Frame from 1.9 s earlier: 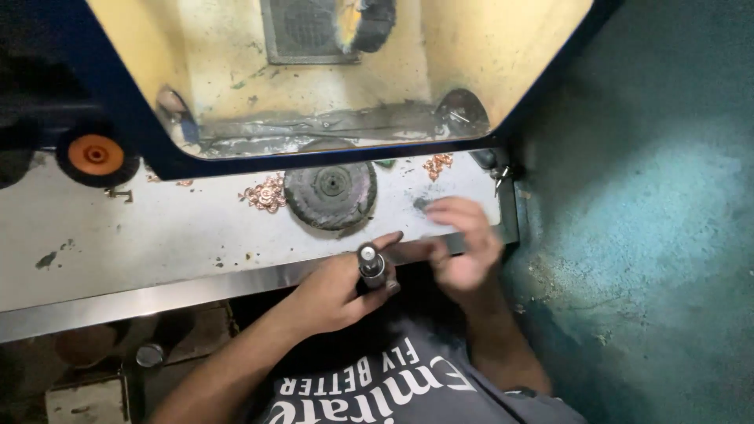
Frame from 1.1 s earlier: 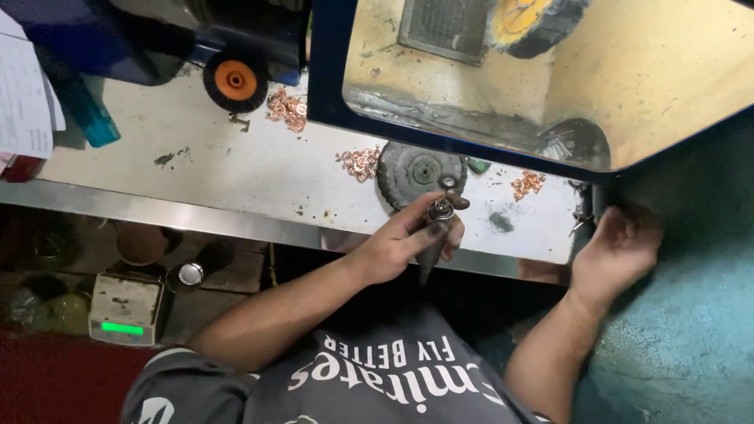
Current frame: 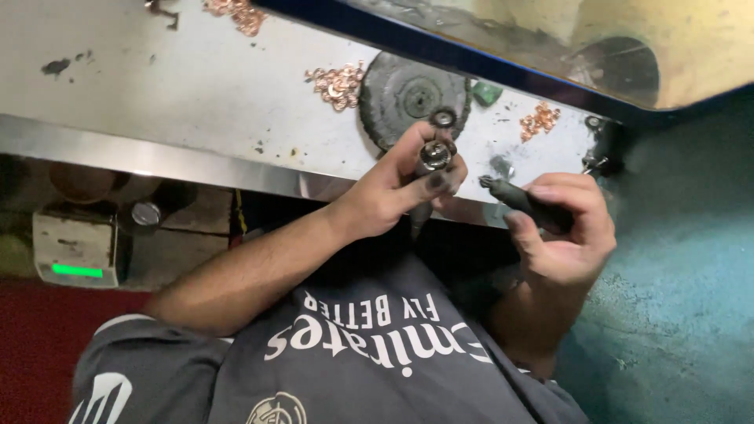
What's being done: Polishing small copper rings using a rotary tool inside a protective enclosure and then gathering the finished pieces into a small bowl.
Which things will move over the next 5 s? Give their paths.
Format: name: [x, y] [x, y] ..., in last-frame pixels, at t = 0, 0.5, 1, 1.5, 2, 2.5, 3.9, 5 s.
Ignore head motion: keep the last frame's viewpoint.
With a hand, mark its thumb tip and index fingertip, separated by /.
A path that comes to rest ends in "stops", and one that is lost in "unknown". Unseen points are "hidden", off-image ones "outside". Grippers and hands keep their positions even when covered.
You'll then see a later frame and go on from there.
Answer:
grey rotary tool handpiece: [429, 179] [437, 192] [439, 192] [446, 188] [445, 192] [439, 202] [588, 54] [571, 45]
black-handled chuck key: [528, 204] [513, 196] [508, 199] [485, 193] [516, 204] [581, 138] hidden hidden
left hand: [442, 180]/[452, 147] [433, 176]/[470, 169] [433, 172]/[467, 176] [448, 181]/[466, 174] [440, 176]/[461, 179] [449, 172]/[473, 174] [354, 58]/[361, 24] [201, 120]/[234, 139]
right hand: [510, 213]/[536, 193] [495, 201]/[516, 184] [486, 205]/[505, 180] [480, 193]/[485, 168] [497, 215]/[509, 204] [551, 129]/[577, 132] [604, 122]/[622, 109] [340, 96]/[330, 76]

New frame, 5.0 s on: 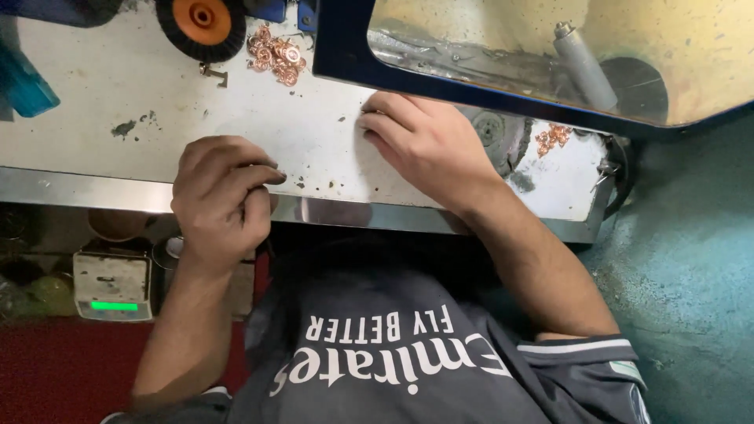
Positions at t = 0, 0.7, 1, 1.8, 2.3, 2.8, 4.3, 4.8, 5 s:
bunch of small copper rings: [275, 55] [291, 74] [300, 103] [301, 126] [313, 133] [329, 138] [297, 134] stops
left hand: [253, 169]/[282, 183] [237, 89]/[261, 51] [251, 79]/[270, 43] [296, 150]/[277, 100] [303, 162]/[295, 106] [343, 177]/[326, 107] [282, 149]/[285, 117] stops
right hand: [369, 134]/[360, 118] [334, 118]/[290, 104] [334, 82]/[284, 50] [314, 52]/[282, 22] [328, 96]/[293, 75] [365, 133]/[330, 118] [380, 180]/[370, 159] [356, 171]/[355, 144] [340, 150]/[345, 139]

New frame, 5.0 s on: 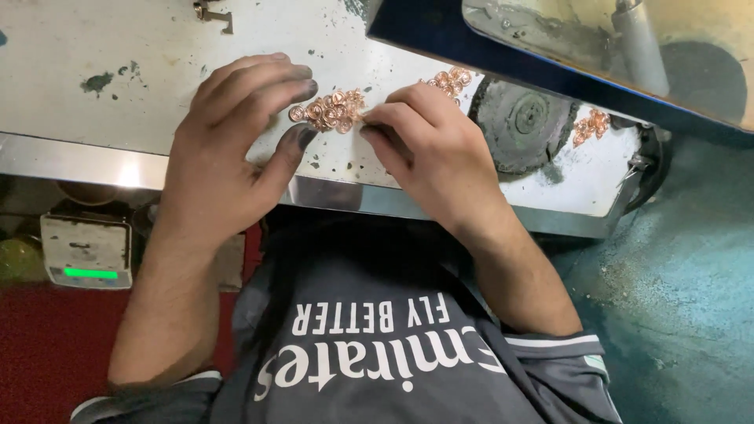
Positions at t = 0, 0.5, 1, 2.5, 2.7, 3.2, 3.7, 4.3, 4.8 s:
right hand: [366, 128]/[373, 115] [407, 133]/[406, 123] [397, 122]/[386, 104] [404, 137]/[383, 121] [411, 157]/[384, 144] [350, 82]/[348, 68] [363, 86]/[369, 78] [384, 115]/[374, 112] [373, 116]/[372, 107]

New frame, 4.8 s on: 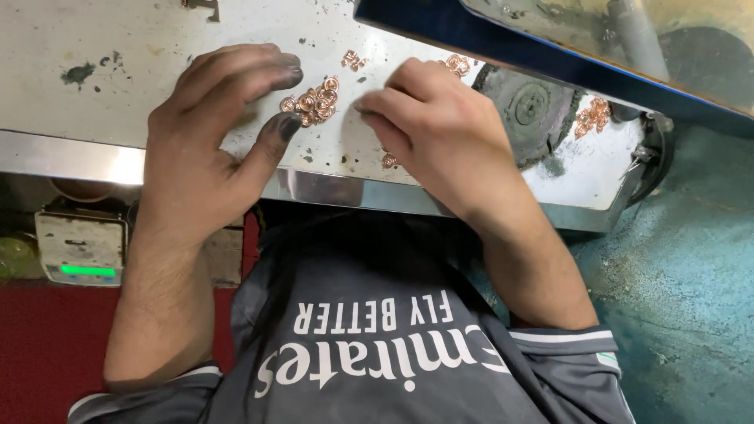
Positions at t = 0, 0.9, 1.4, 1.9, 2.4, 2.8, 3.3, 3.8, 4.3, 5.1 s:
right hand: [369, 108]/[368, 98] [377, 99]/[381, 91] [370, 96]/[368, 91] [421, 102]/[388, 90] [370, 124]/[352, 96] [372, 100]/[368, 92] [370, 110]/[365, 97] [418, 116]/[374, 90] [433, 156]/[398, 121] [320, 124]/[318, 94]

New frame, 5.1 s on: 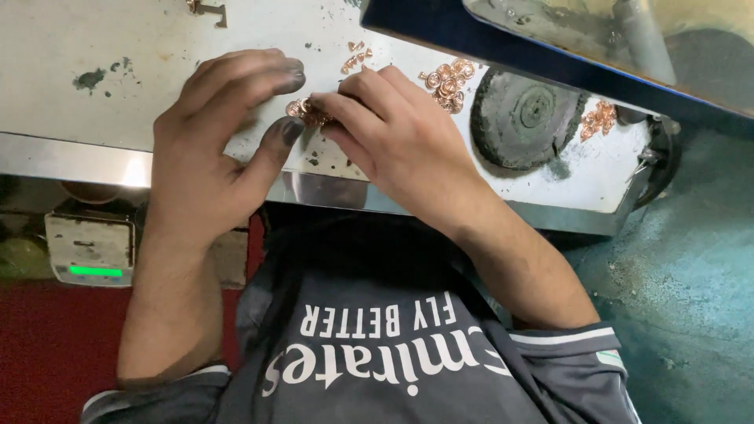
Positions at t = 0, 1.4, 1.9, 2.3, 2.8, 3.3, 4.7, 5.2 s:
left hand: [291, 113]/[297, 79] [327, 127]/[327, 97] [324, 127]/[325, 99] [337, 125]/[340, 100] [356, 78]/[340, 107] [348, 49]/[343, 86] [278, 92]/[271, 83] [298, 124]/[307, 100]
right hand: [325, 127]/[323, 97] [379, 106]/[381, 96] [382, 76]/[376, 65] [399, 117]/[362, 113] [440, 109]/[417, 103] [450, 115]/[427, 106] [406, 114]/[367, 102] [350, 124]/[339, 102]

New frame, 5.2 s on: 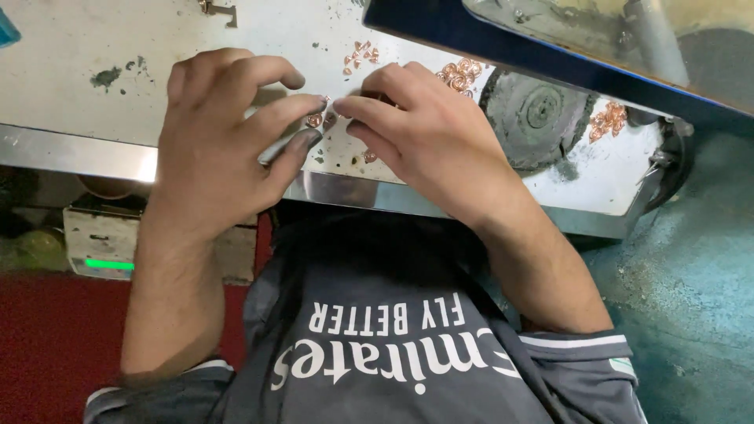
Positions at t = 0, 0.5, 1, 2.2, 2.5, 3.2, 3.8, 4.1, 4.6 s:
bunch of small copper rings: [316, 118] [316, 117] [314, 118] [313, 107] [294, 107] [294, 107] [294, 107] [294, 107] hidden
left hand: [306, 122]/[315, 99] [306, 126]/[305, 100] [300, 124]/[298, 112] [308, 124]/[301, 97] [292, 108]/[288, 86] [322, 121]/[310, 111] [317, 123]/[309, 105] [270, 116]/[282, 65] [283, 112]/[284, 99]
right hand: [357, 123]/[346, 101] [348, 74]/[352, 57] [327, 86]/[332, 76] [329, 94]/[323, 83] [344, 101]/[351, 89] [402, 119]/[363, 108] [415, 129]/[372, 116] [333, 128]/[339, 103] [325, 125]/[316, 115]

